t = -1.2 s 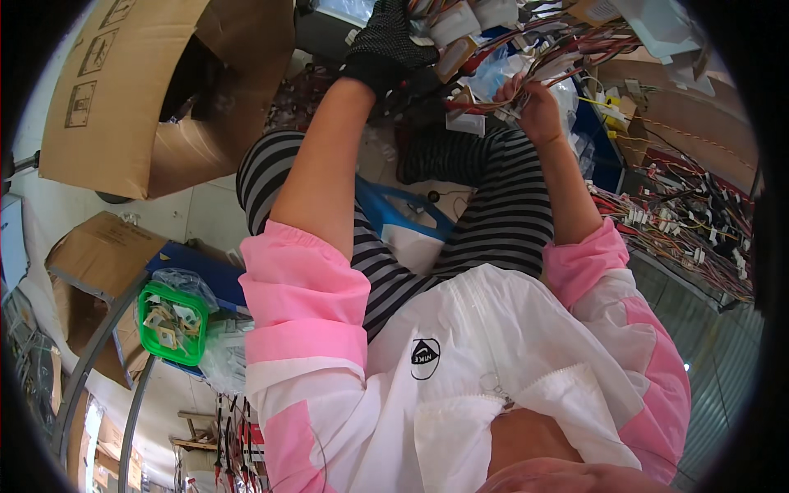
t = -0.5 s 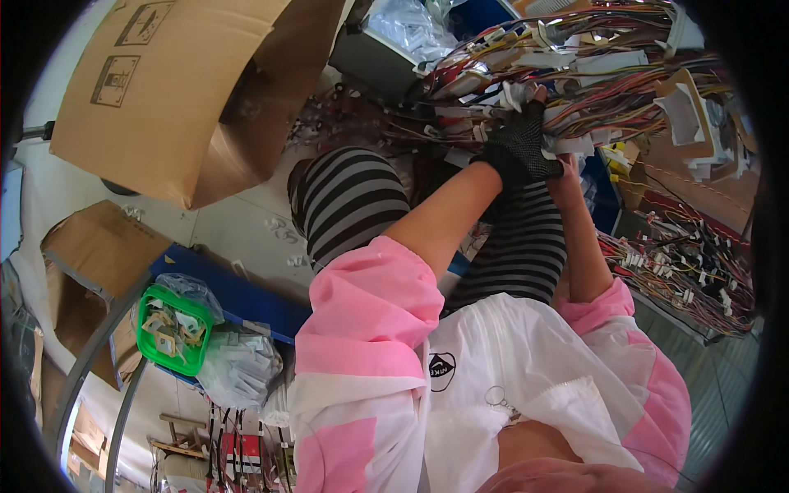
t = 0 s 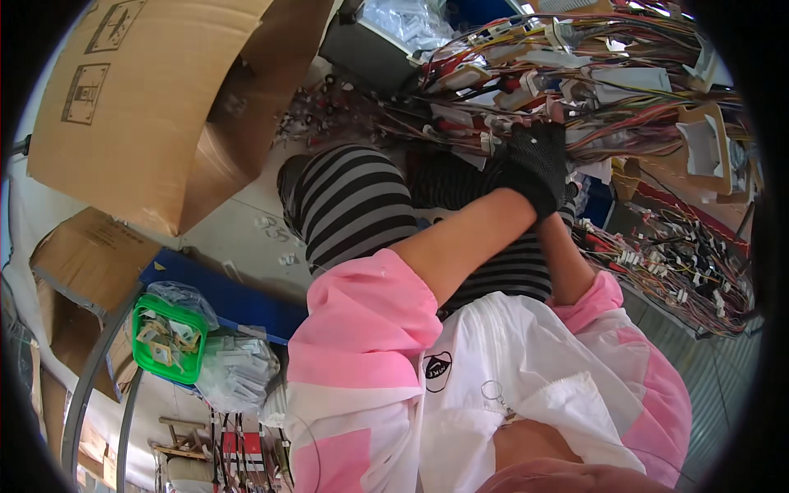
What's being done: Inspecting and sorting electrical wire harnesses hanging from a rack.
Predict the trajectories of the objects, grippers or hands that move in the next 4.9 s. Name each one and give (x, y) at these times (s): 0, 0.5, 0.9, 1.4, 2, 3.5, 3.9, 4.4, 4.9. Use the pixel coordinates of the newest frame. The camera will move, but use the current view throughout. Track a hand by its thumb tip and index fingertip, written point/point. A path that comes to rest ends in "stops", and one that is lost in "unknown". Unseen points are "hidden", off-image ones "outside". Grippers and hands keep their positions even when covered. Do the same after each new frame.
bundle of multicolored wire harnesses: (586, 113) (579, 123) (569, 120) (568, 120) (566, 118) (589, 112) (594, 125) stops
left hand: (562, 167)/(549, 114) (549, 189)/(538, 145) (487, 198)/(469, 161) (485, 185)/(475, 152) (489, 192)/(478, 164) (529, 112)/(519, 80) (541, 150)/(530, 121) (536, 159)/(532, 141) (530, 140)/(529, 130)
right hand: (525, 165)/(521, 139) (528, 163)/(522, 139) (523, 153)/(516, 123) (521, 154)/(517, 123) (523, 151)/(518, 106) (532, 141)/(527, 120) (565, 152)/(561, 127) (558, 144)/(547, 122) (522, 132)/(507, 121)

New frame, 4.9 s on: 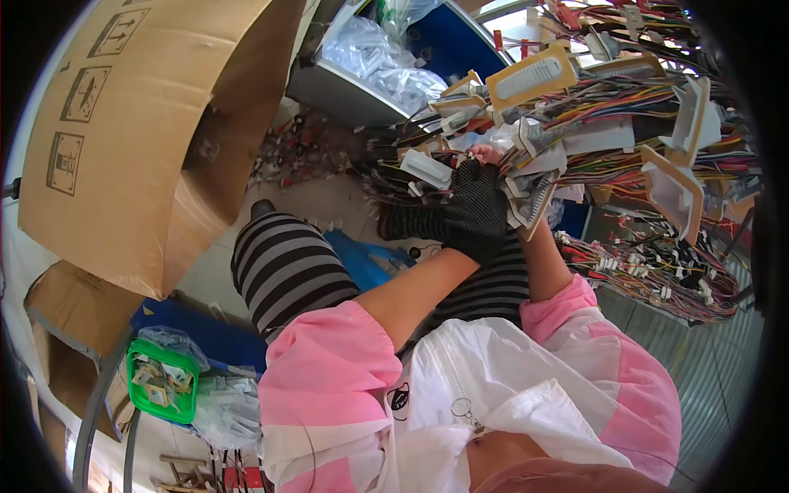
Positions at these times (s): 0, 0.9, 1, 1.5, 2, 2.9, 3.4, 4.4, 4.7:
bundle of multicolored wire harnesses: (561, 142) (582, 151) (585, 153) (591, 165) (586, 162) (594, 154) (585, 161) (553, 146) (558, 143)
wire harness with red connectors and grey grommet: hidden (594, 54) (594, 54) (594, 54) (594, 54) (594, 54) (594, 54) (577, 41) (574, 28)
left hand: (494, 168)/(492, 158) (515, 172)/(515, 158) (522, 176)/(518, 154) (522, 190)/(514, 165) (520, 177)/(499, 144) (577, 215)/(578, 144) (584, 229)/(584, 160) (578, 49)/(555, 55) (567, 46)/(547, 42)
right hand: (487, 158)/(471, 149) (537, 179)/(516, 156) (538, 178)/(518, 154) (532, 188)/(514, 164) (526, 197)/(511, 174) (508, 204)/(498, 184) (501, 215)/(495, 197) (470, 211)/(467, 196) (470, 211)/(465, 201)

